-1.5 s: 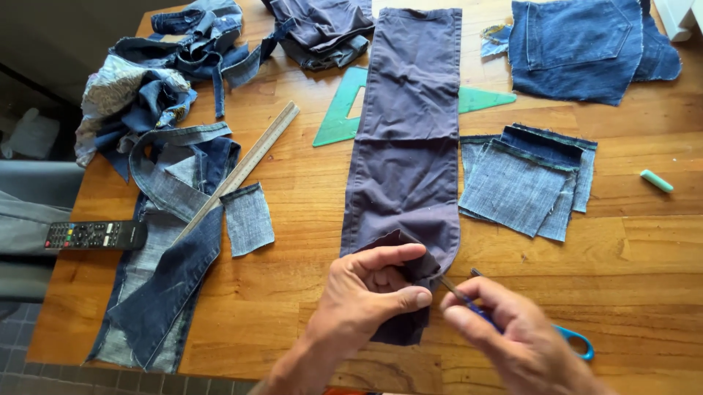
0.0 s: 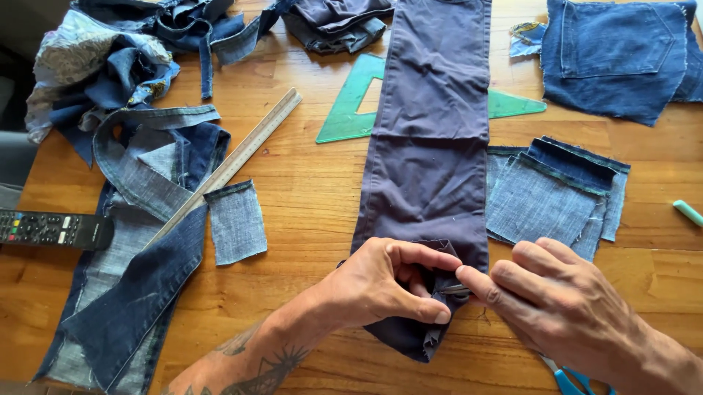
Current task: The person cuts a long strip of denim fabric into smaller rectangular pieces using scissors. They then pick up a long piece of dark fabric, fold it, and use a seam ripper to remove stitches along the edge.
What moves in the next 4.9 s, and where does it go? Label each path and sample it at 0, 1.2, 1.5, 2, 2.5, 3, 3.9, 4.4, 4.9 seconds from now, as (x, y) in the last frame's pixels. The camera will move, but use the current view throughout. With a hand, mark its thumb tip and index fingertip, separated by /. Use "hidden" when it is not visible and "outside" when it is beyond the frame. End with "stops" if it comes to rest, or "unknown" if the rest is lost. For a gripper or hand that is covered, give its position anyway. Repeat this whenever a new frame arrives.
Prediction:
right hand: (483, 289)/(459, 263) (486, 295)/(471, 268) (484, 287)/(466, 266) (481, 288)/(469, 270) (490, 287)/(465, 266) (487, 293)/(468, 268) (491, 287)/(461, 273) (500, 294)/(467, 276) (488, 291)/(463, 274)

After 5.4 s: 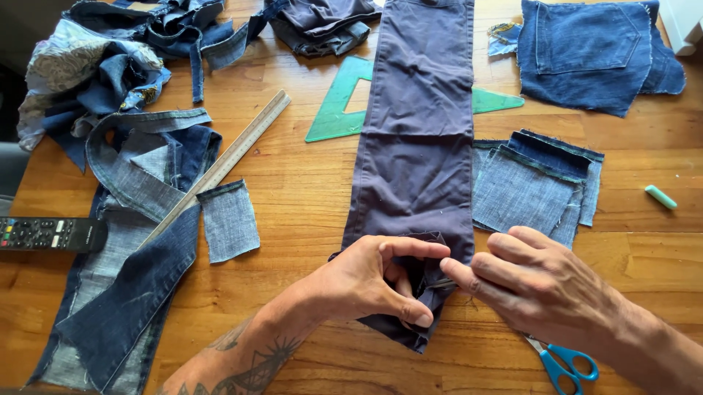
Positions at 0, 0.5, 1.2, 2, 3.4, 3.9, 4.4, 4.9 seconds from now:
left hand: (429, 321)/(450, 258) (429, 323)/(449, 259) (429, 328)/(450, 259) (428, 327)/(450, 257) (426, 330)/(449, 255) (423, 333)/(448, 251) (422, 335)/(449, 250) (425, 339)/(451, 252)

